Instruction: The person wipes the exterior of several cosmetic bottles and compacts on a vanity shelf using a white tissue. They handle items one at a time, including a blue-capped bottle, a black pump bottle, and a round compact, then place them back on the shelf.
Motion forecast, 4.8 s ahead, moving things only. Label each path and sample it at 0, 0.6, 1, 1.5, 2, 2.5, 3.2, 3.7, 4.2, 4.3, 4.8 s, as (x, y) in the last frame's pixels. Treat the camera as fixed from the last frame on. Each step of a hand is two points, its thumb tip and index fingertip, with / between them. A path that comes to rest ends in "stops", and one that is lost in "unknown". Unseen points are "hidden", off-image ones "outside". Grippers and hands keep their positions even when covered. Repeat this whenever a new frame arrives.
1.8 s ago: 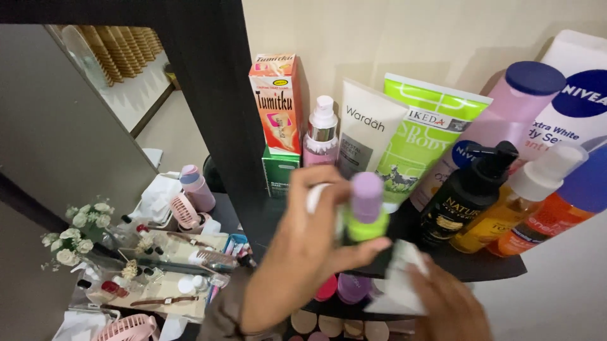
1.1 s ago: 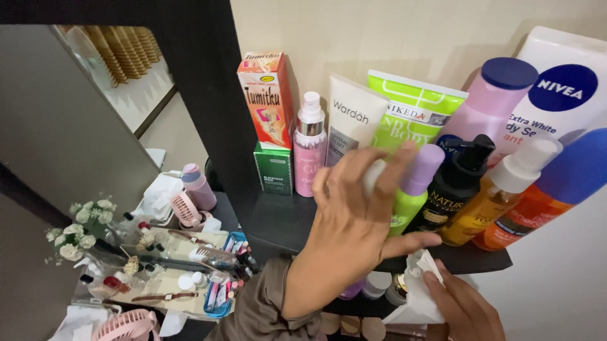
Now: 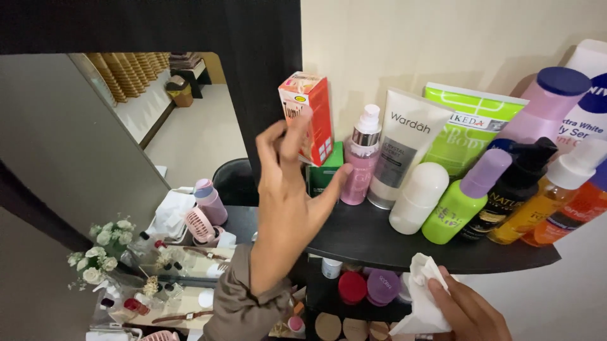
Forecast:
orange Tumitku box: (307, 117) (255, 131) (196, 148) (272, 135) (326, 119) (322, 118) stops
small green box: (325, 168) (287, 179) (252, 194) (300, 185) (321, 174) (332, 178) (326, 181) stops
pink spray bottle: (360, 159) (360, 159) (360, 159) (360, 159) (360, 159) (360, 159) (360, 159) (341, 196) (275, 198) (280, 195) (356, 183)
white tissue: (421, 297) (342, 254) (302, 200) (336, 249) (382, 259) (381, 259) (382, 259) (370, 260) (343, 197) (343, 197) (390, 259)
left hand: (345, 165)/(309, 116) (289, 178)/(264, 149) (254, 199)/(208, 174) (304, 188)/(274, 156) (347, 173)/(343, 133) (335, 162)/(338, 128) (403, 172)/(375, 103) (365, 218)/(334, 188) (259, 188)/(219, 155) (264, 187)/(227, 153) (368, 203)/(343, 159)
right hand: (422, 331)/(430, 280) (340, 285)/(350, 245) (259, 246)/(303, 190) (317, 276)/(332, 238) (357, 293)/(373, 251) (362, 291)/(375, 250) (372, 293)/(377, 251) (345, 304)/(370, 251) (283, 282)/(340, 208) (281, 278)/(340, 205) (375, 294)/(394, 269)

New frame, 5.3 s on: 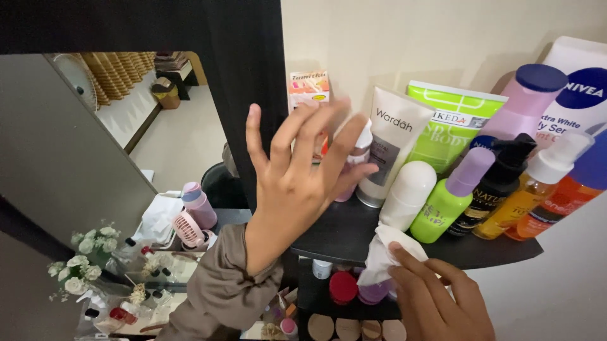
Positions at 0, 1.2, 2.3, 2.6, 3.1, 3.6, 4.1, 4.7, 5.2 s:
pink spray bottle: (354, 161) (338, 161) stops
white tissue: (389, 254) (389, 252) (415, 325) (372, 332) outside outside outside outside outside
left hand: (381, 163)/(357, 116) (308, 177)/(270, 128) (277, 310)/(269, 287) (301, 337)/(303, 324) outside outside outside outside outside
right hand: (399, 281)/(394, 270) (387, 281)/(393, 253) (436, 340)/(423, 334) outside/(386, 334) outside outside outside outside outside

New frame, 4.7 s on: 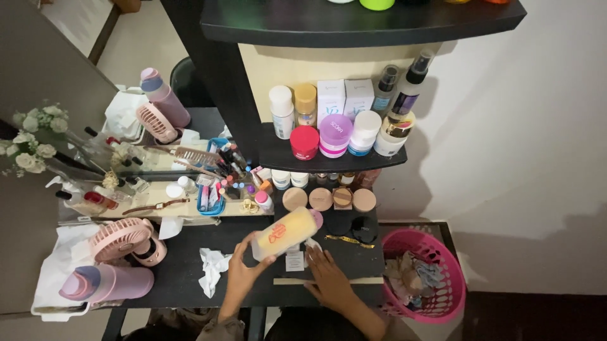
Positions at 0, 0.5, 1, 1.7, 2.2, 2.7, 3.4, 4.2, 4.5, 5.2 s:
white tissue: (312, 246) (378, 258) (412, 242) (410, 235) (316, 252) (362, 226) (356, 238) stops
translucent yellow rectangular case: (285, 234) (327, 260) (337, 263) stops
round black compact: (363, 228) (363, 228) (363, 228) (344, 230) (308, 257) (313, 239) (326, 258) stops
small white sachet: (295, 260) (295, 260) (295, 260) (295, 260) (295, 260) (295, 260) (295, 260) (295, 260) (295, 260) (277, 271)
left hand: (273, 257)/(258, 233) (315, 276)/(305, 247) (337, 249)/(323, 225) (354, 248)/(338, 215) (335, 274)/(309, 228) (321, 263)/(299, 225) (330, 276)/(318, 245) (240, 273)/(232, 261) (259, 287)/(249, 271) (279, 274)/(269, 271)
right hand: (304, 283)/(305, 252) (375, 289)/(372, 261) (406, 259)/(411, 238) (406, 258)/(412, 233) (326, 299)/(315, 262) (366, 242)/(360, 222) (330, 257)/(333, 247) (335, 253)/(332, 241) (333, 252)/(330, 242) (335, 257)/(334, 247)

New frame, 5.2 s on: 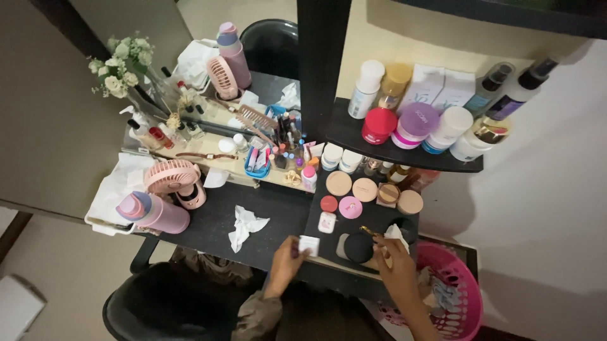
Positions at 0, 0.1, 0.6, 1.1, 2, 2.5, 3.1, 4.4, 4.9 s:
white tissue: (396, 237) (396, 237) (386, 240) (367, 226) (251, 232) (250, 227) stops
small white sachet: (308, 246) (301, 243) (318, 241) (332, 252) (345, 240) (345, 236) (348, 253) (360, 239) (256, 229)
small white wipe pad: hidden hidden hidden hidden hidden hidden hidden (367, 241) (386, 227)
left hand: (311, 249)/(301, 244) (301, 246)/(295, 247) (316, 243)/(312, 238) (328, 253)/(331, 250) (259, 237)/(256, 233) (248, 231)/(244, 225) (348, 250)/(345, 249) (354, 236)/(359, 235) (259, 225)/(257, 222)
right hand: (376, 248)/(375, 238) (378, 249)/(377, 242) (392, 246)/(394, 229) (377, 231)/(376, 221) (349, 240)/(349, 232) (350, 234)/(349, 230) (353, 249)/(352, 249) (373, 239)/(368, 232) (398, 233)/(393, 224)

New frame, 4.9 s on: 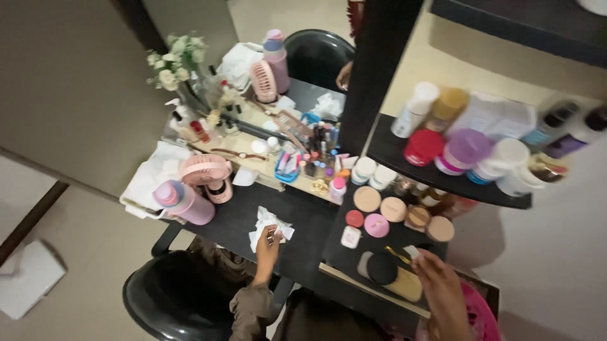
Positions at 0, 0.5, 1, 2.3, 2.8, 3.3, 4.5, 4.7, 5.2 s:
round black compact: (382, 268) (382, 268) (380, 267) (386, 271) (391, 277) (390, 278) (380, 274) (379, 270) (365, 258)
small white sachet: (278, 234) (264, 230) hidden hidden hidden hidden hidden hidden hidden
small white wipe pad: (412, 252) (413, 249) (440, 267) (405, 265) (411, 283) (418, 281) (403, 260) (407, 266) (387, 253)
left hand: (280, 231)/(279, 227) (267, 228)/(261, 226) (379, 285)/(374, 238) (405, 303)/(405, 245) (413, 313)/(414, 251) (410, 314)/(412, 250) (398, 309)/(397, 243) (399, 306)/(397, 238) (383, 292)/(375, 227)
right hand: (424, 261)/(419, 250) (425, 256)/(419, 252) (444, 275)/(448, 271) (420, 297)/(407, 274) (418, 303)/(409, 287) (431, 292)/(412, 281) (421, 294)/(402, 263) (420, 297)/(403, 269) (393, 269)/(387, 257)

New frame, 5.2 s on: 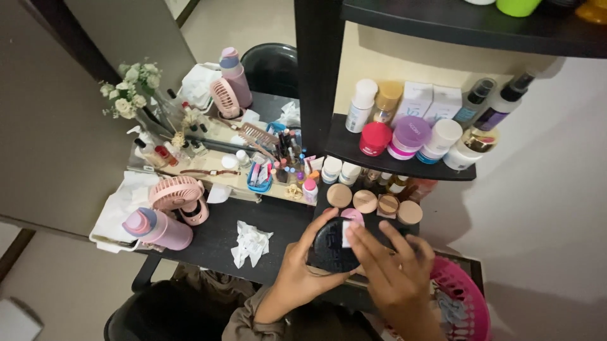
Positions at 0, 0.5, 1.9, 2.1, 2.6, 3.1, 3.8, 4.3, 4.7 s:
small white wipe pad: (349, 233) (335, 230) (323, 264) (327, 248) (332, 253) (331, 243) (337, 254) (329, 252) (322, 259)
left hand: (352, 270)/(335, 211) (350, 282)/(332, 216) (341, 280)/(332, 222) (343, 278)/(335, 221) (340, 276)/(336, 219) (342, 278)/(338, 220) (347, 282)/(336, 222) (344, 279)/(335, 221) (342, 279)/(334, 221)
right hand: (356, 247)/(348, 236) (349, 250)/(336, 231) (334, 310)/(323, 264) (333, 303)/(327, 252) (335, 296)/(328, 255) (336, 287)/(328, 248) (344, 292)/(336, 254) (334, 302)/(331, 256) (333, 308)/(325, 263)

